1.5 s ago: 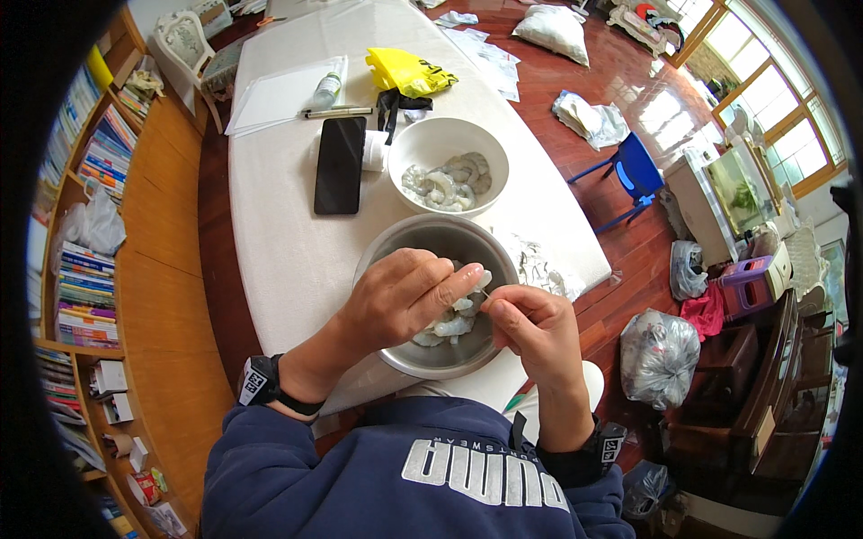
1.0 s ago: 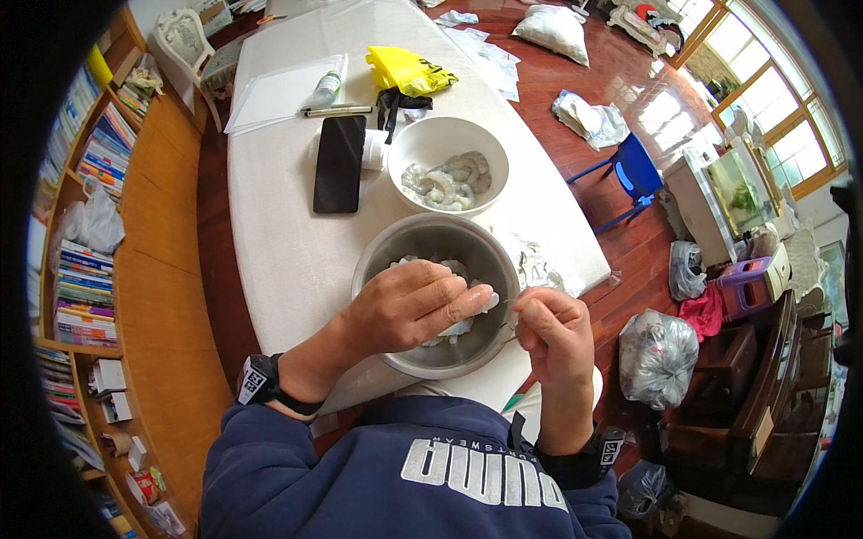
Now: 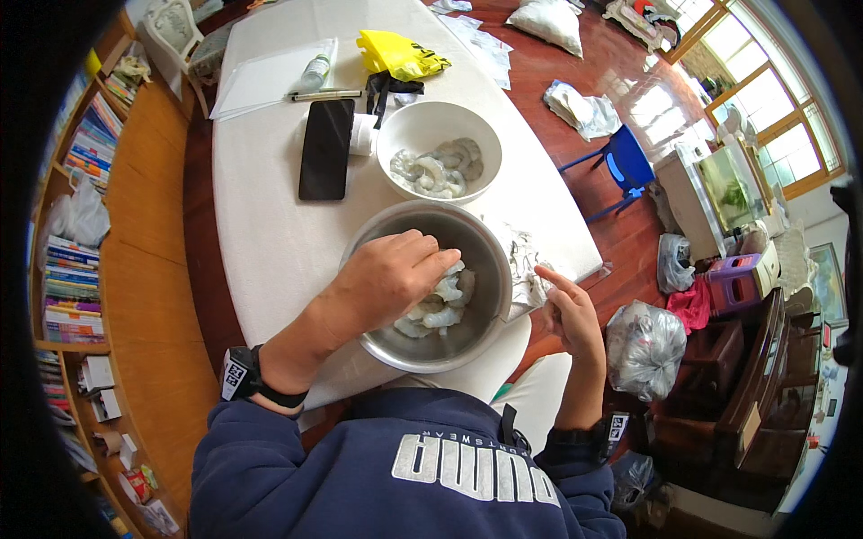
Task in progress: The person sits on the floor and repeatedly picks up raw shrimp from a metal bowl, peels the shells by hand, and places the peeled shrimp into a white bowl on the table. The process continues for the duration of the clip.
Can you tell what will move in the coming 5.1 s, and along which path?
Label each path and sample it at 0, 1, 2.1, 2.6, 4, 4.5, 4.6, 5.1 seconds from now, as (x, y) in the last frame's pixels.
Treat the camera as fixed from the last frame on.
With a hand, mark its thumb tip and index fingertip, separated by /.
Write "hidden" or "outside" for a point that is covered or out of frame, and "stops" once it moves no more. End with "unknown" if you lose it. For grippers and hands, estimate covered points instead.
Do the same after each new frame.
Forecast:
raw peeled shrimp: hidden hidden hidden (442, 205) (461, 278) (469, 287) stops
thin wooden toothpick: hidden hidden hidden (529, 307) hidden (484, 277) (483, 278) (490, 282)
left hand: (431, 272)/(452, 254) (431, 273)/(450, 255) (427, 179)/(439, 173) (439, 216)/(434, 222) (463, 291)/(459, 279) (464, 295)/(459, 282) stops
right hand: (550, 291)/(535, 270) (567, 314)/(571, 300) (609, 347)/(608, 339) (556, 323)/(555, 307) (465, 307)/(466, 303) (485, 301)/(490, 300) (487, 300)/(491, 300) (493, 303)/(499, 301)

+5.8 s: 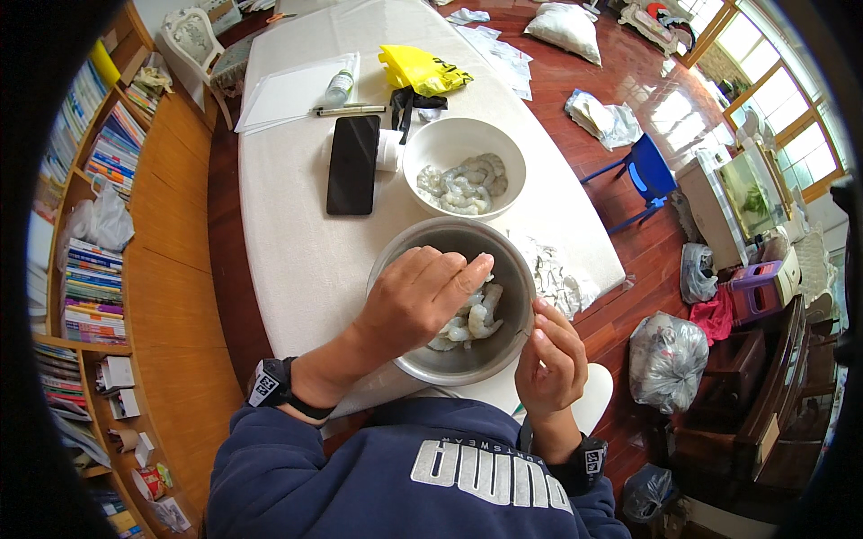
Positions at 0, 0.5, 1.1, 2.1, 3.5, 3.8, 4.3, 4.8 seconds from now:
raw peeled shrimp: (483, 275) (484, 277) (491, 295) hidden hidden hidden hidden hidden
left hand: (459, 286)/(485, 258) (460, 292)/(486, 266) (466, 303)/(492, 278) (466, 313)/(491, 287) (466, 306)/(483, 291) stops
right hand: (530, 327)/(536, 329) (524, 309)/(514, 298) (502, 307)/(495, 305) (576, 268)/(572, 256) (571, 265)/(584, 234) (578, 257)/(587, 245) (557, 250)/(553, 238) (539, 270)/(544, 269)

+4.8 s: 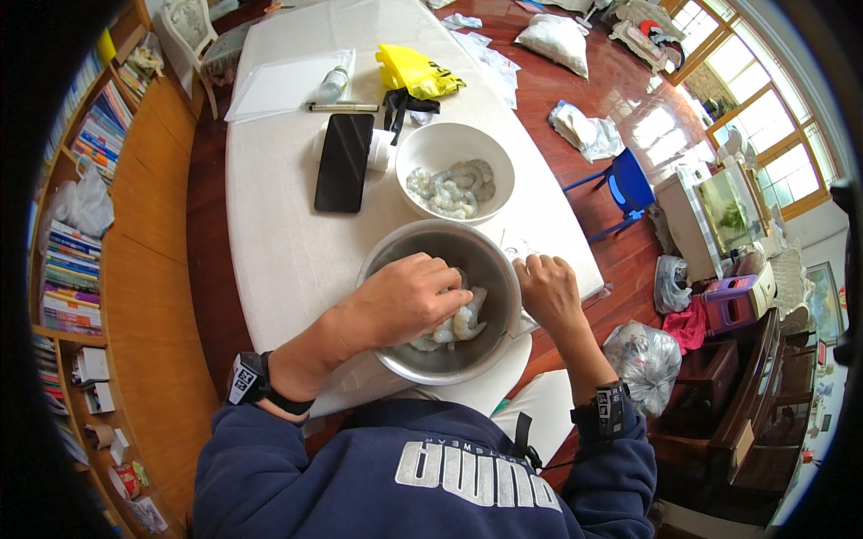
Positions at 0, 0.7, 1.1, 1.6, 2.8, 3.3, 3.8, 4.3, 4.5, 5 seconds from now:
stained white paper tissue: (518, 256) (518, 256) (518, 256) (518, 256) (539, 262) (545, 272) (564, 285) (566, 292) stops
left hand: (449, 309)/(464, 297) (447, 308)/(462, 297) (448, 307)/(464, 297) (447, 306)/(463, 297) (442, 308)/(463, 298) (445, 307)/(462, 297) (449, 296)/(477, 273) (506, 222)/(530, 215) (514, 226)/(528, 217) (515, 224)/(512, 225)
right hand: (520, 275)/(525, 274) (541, 288)/(542, 274) (532, 270)/(521, 255) (531, 253)/(529, 244) (510, 259)/(533, 258) (514, 258)/(537, 250) (535, 264)/(539, 254) stops

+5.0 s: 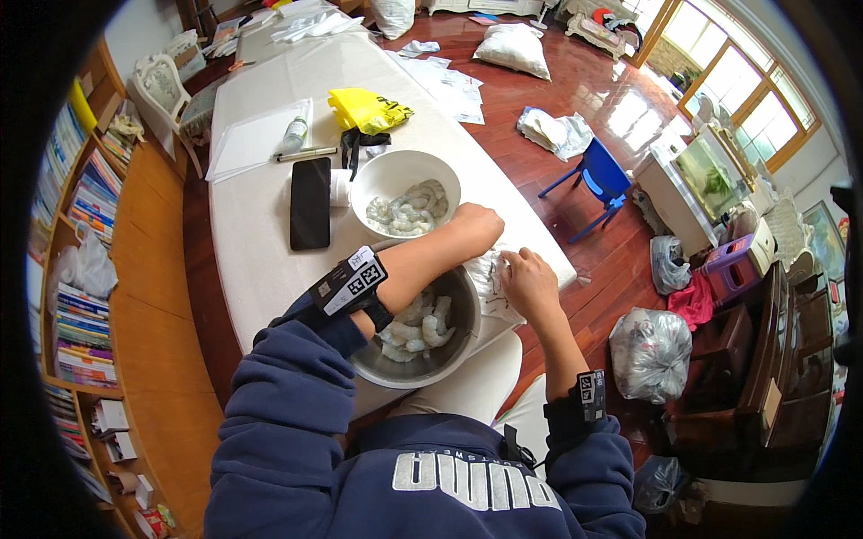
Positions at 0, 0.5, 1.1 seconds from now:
left hand: (481, 234)/(480, 235) (483, 241)/(481, 241) (480, 252)/(474, 253)
right hand: (506, 269)/(503, 256) (506, 270)/(503, 257) (527, 256)/(518, 243)

